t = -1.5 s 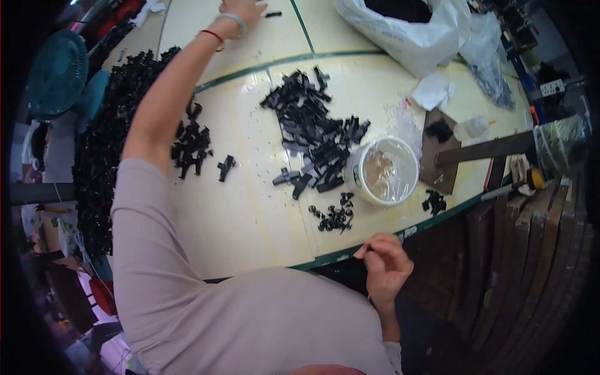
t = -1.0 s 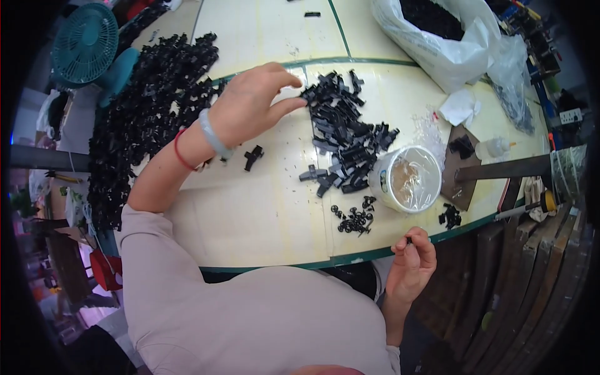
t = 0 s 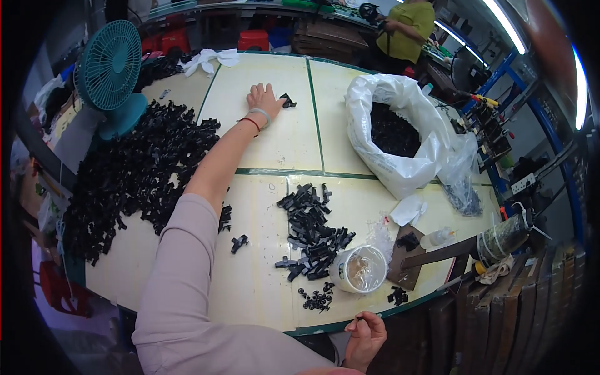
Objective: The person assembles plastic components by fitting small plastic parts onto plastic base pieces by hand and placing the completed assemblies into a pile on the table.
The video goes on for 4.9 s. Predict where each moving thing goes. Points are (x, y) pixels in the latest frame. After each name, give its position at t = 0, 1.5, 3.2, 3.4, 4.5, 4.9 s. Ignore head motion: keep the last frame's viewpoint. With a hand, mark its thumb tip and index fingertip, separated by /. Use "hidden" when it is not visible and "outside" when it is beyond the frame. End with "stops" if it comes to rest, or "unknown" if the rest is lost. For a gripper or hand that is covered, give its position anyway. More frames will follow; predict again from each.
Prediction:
black plastic base piece: hidden hidden (292, 263) (292, 259) (302, 252) (299, 275)
small black plastic pin: hidden (382, 315) (400, 286) (399, 281) (377, 275) (374, 271)
left hand: (283, 100)/(268, 88) (230, 221)/(240, 202) (284, 271)/(291, 262) (285, 264)/(291, 256) (288, 248)/(298, 243) (288, 273)/(298, 270)
right hand: (361, 322)/(366, 312) (381, 320)/(386, 311) (399, 291)/(404, 280) (397, 287)/(401, 278) (378, 281)/(382, 271) (379, 281)/(378, 268)

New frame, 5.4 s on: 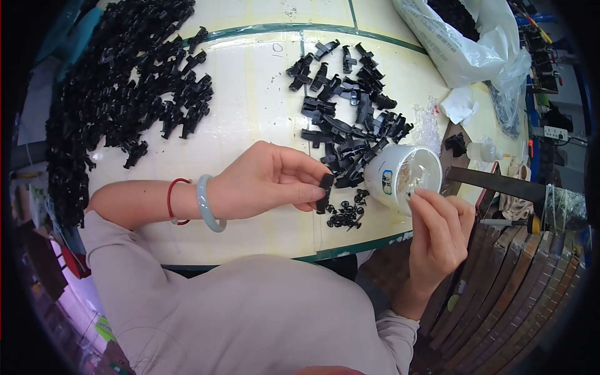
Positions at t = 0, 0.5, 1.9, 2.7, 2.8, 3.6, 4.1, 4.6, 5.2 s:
black plastic base piece: (324, 192) (332, 217) (232, 123) (228, 122) stops
black plastic base piece: hidden hidden (319, 177) (329, 185) (329, 184) (345, 195) (351, 212) (350, 213) (289, 161)
small black plastic pin: (411, 194) (352, 205) (243, 114) (238, 116) (238, 116) (238, 116) (238, 116) (238, 116) hidden
small black plastic pin: hidden hidden hidden (378, 233) (378, 231) (419, 176) (369, 209) (362, 209) (300, 156)
left hand: (316, 191)/(328, 180) (325, 211)/(340, 201) (226, 121)/(227, 106) (314, 190)/(310, 177) (312, 188)/(307, 178) (334, 201)/(341, 194) (344, 210)/(358, 201) (342, 211)/(355, 202) (280, 161)/(288, 145)
right hand: (414, 209)/(419, 197) (350, 215)/(359, 205) (329, 208)/(333, 197) (373, 243)/(378, 230) (373, 238)/(379, 222) (422, 205)/(425, 182) (365, 217)/(379, 209) (358, 215)/(368, 207) (372, 219)/(386, 208)

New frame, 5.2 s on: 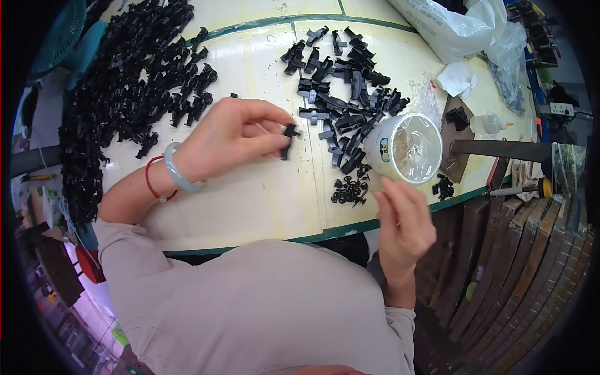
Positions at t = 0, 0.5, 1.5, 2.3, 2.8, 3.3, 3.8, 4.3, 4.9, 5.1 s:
black plastic base piece: (288, 141) (245, 126) (242, 119) stops
black plastic base piece: (293, 58) (293, 58) (293, 58) (293, 58) (294, 60) (296, 53) (340, 135) (341, 158) (342, 184) (345, 192)
small black plastic pin: (297, 134) (254, 123) (253, 115) stops
small black plastic pin: hidden hidden (388, 214) (432, 215) (437, 203) (441, 189) (416, 145) (418, 176) (365, 191) (360, 189)
left hand: (280, 142)/(288, 128) (240, 126)/(238, 109) outside (295, 8)/(281, 1) (301, 57)/(295, 48) (279, 51)/(286, 43) (332, 125)/(343, 132) (338, 167)/(350, 167) (337, 189)/(349, 184) (338, 191)/(351, 190)
right hand: (377, 196)/(388, 182) (357, 197)/(349, 185) (387, 212)/(388, 204) (425, 216)/(432, 207) (427, 207)/(436, 195) (434, 194)/(438, 179) (425, 166)/(426, 148) (418, 186)/(429, 174) (364, 202)/(374, 189) (360, 197)/(369, 185)

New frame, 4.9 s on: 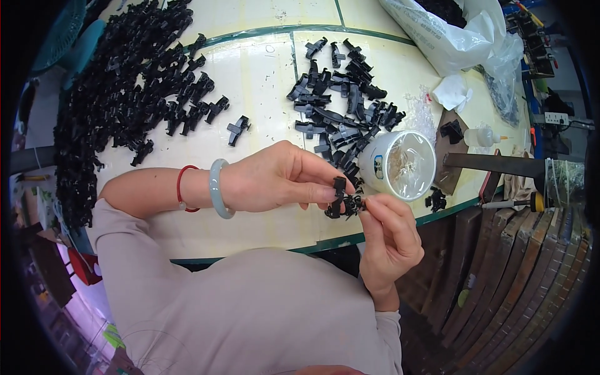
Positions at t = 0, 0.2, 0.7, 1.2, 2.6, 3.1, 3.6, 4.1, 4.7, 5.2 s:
black plastic base piece: (337, 196) (340, 203) (340, 206) (340, 199) hidden (225, 142) stops
black plastic base piece: hidden hidden (310, 129) (310, 129) (303, 145) (318, 200) (317, 196) (321, 196) (324, 194) (332, 200)
small black plastic pin: (360, 203) (355, 201) (350, 199) (349, 196) hidden (234, 138) stops
small black plastic pin: hidden hidden hidden hidden (342, 204) (364, 215) (365, 214) (406, 195) (409, 161) (351, 198)
left hand: (332, 200)/(344, 196) (333, 203)/(345, 201) (333, 204)/(344, 202) (329, 206)/(344, 198) (296, 150)/(308, 142) (313, 206)/(327, 190) (312, 200)/(326, 188) (313, 199)/(328, 188) (318, 192)/(330, 185) (321, 197)/(333, 188)
right hand: (358, 213)/(368, 201) (354, 208)/(363, 197) (355, 206)/(360, 194) (349, 206)/(357, 191) (341, 209)/(346, 197) (365, 221)/(365, 207) (371, 221)/(369, 202) (404, 205)/(415, 196) (417, 175)/(416, 162) (361, 205)/(358, 190)

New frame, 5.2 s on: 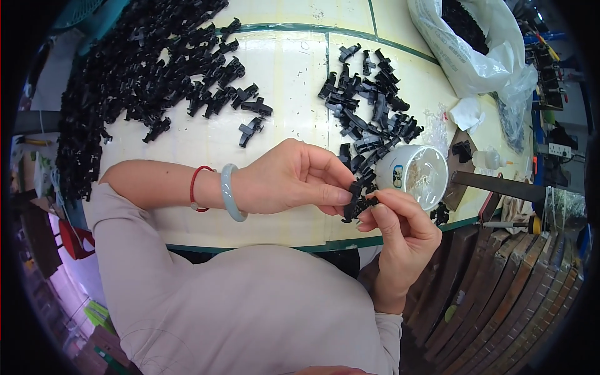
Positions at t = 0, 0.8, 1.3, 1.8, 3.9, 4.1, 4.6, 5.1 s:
black plastic base piece: (352, 201) (349, 196) (272, 139) (269, 134) stops
black plastic base piece: hidden (345, 156) (345, 156) (341, 162) (387, 214) (385, 213) (390, 211) (388, 215)
small black plastic pin: (371, 201) (358, 189) (281, 135) hidden (278, 130) stops
small black plastic pin: hidden hidden hidden (429, 214) (418, 184) (418, 175) (421, 208) (405, 209)
left hand: (340, 197)/(351, 189) (338, 199)/(349, 187) (261, 142)/(264, 125) (328, 170)/(341, 152) (377, 213)/(390, 202) (376, 212)/(387, 201) (383, 208)/(388, 198) (381, 211)/(386, 204)
right hand: (377, 209)/(377, 195) (356, 201)/(364, 189) (348, 218)/(344, 196) (412, 220)/(426, 211) (423, 200)/(425, 184) (422, 193)/(427, 179) (415, 217)/(423, 206) (400, 215)/(408, 205)

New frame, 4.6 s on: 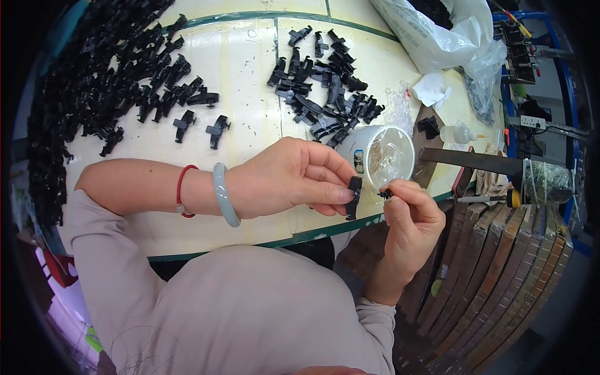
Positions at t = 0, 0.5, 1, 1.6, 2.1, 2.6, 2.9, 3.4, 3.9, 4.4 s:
black plastic base piece: (353, 198) (351, 203) (350, 203) (309, 172) (262, 148) (217, 126) stops
black plastic base piece: hidden hidden hidden hidden (308, 154) (307, 155) (310, 162) (316, 154) (327, 148) (336, 177)
small black plastic pin: (385, 194) (367, 197) (361, 198) hidden hidden (224, 127) stops
small black plastic pin: hidden hidden hidden hidden hidden (344, 210) (354, 210) (355, 217) (395, 162) (381, 162)
left hand: (346, 195)/(351, 184) (345, 199)/(349, 190) (344, 201)/(348, 193) (296, 172)/(303, 160) (223, 131)/(227, 108) (300, 162)/(316, 140) (302, 164)/(314, 148) (312, 143)/(324, 137) (327, 142)/(339, 142) (335, 177)/(350, 167)
right hand: (383, 201)/(390, 189) (366, 201)/(373, 190) (358, 202)/(367, 193) (372, 211)/(393, 191) (326, 204)/(329, 195) (347, 215)/(348, 203) (360, 217)/(355, 201) (359, 224)/(360, 208) (398, 177)/(406, 165) (385, 174)/(390, 164)

